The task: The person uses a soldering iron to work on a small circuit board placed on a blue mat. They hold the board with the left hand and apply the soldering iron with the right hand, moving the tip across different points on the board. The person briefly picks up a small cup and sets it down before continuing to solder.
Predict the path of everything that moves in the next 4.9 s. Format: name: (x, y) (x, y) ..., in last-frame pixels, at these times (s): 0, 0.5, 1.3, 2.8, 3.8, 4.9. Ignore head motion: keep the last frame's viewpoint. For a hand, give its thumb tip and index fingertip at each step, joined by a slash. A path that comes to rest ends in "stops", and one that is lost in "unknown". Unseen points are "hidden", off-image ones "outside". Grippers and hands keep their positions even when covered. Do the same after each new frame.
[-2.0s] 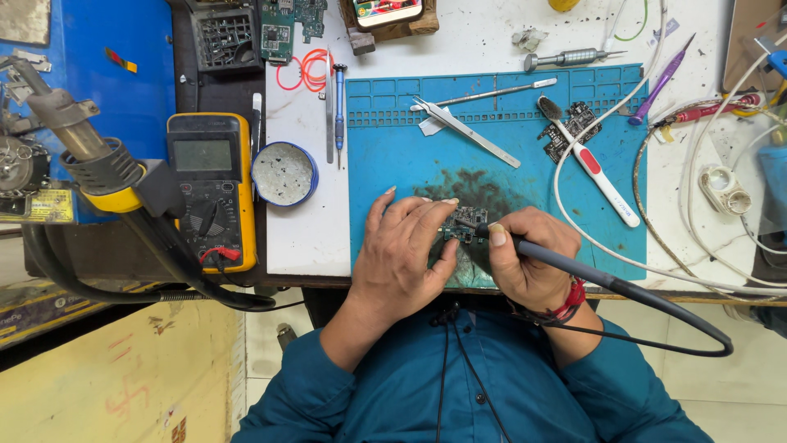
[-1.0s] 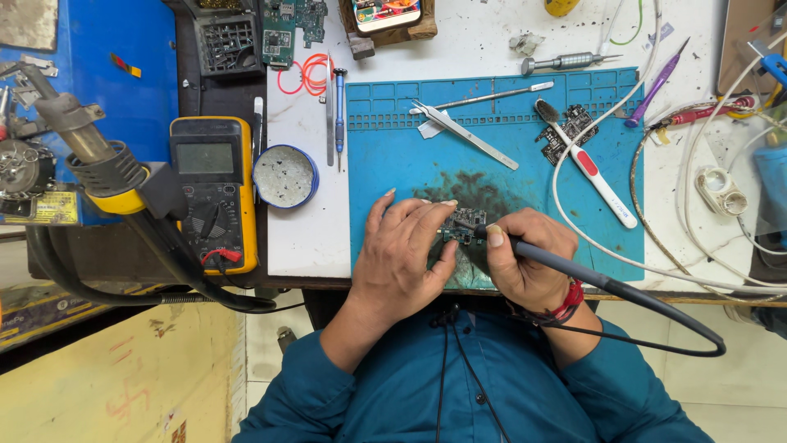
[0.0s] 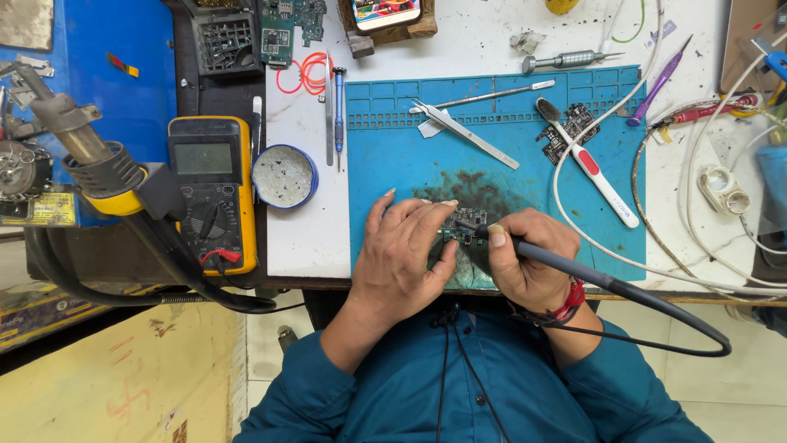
grey soldering iron: (539, 253) (539, 255) (538, 253) (537, 252) (531, 235) (528, 217)
small green circuit board: (461, 225) (461, 225) (461, 225) (460, 223) (444, 209) (439, 203)
right hand: (495, 227)/(501, 231) (495, 227)/(502, 231) (494, 225)/(500, 229) (493, 225)/(499, 230) (484, 206)/(489, 212) (495, 190)/(517, 173)

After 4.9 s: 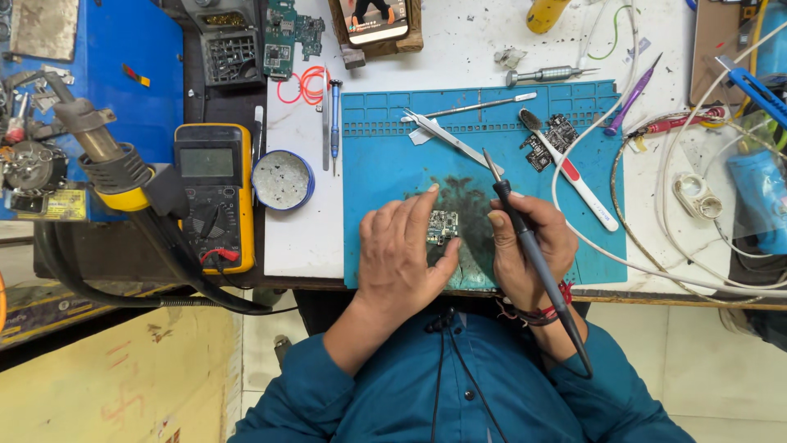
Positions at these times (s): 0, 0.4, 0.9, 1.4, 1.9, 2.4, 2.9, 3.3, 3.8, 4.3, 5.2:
grey soldering iron: (529, 241) (529, 248) (546, 255) (547, 263) (540, 263) stops
small green circuit board: (439, 226) (444, 234) (449, 238) stops
left hand: (459, 244)/(430, 186) (458, 255)/(435, 190) (458, 262)/(442, 201) (458, 262)/(445, 202) stops
right hand: (494, 214)/(516, 197) (495, 218)/(514, 208) (514, 237)/(514, 225) (505, 240)/(507, 245) (497, 238)/(499, 242) stops

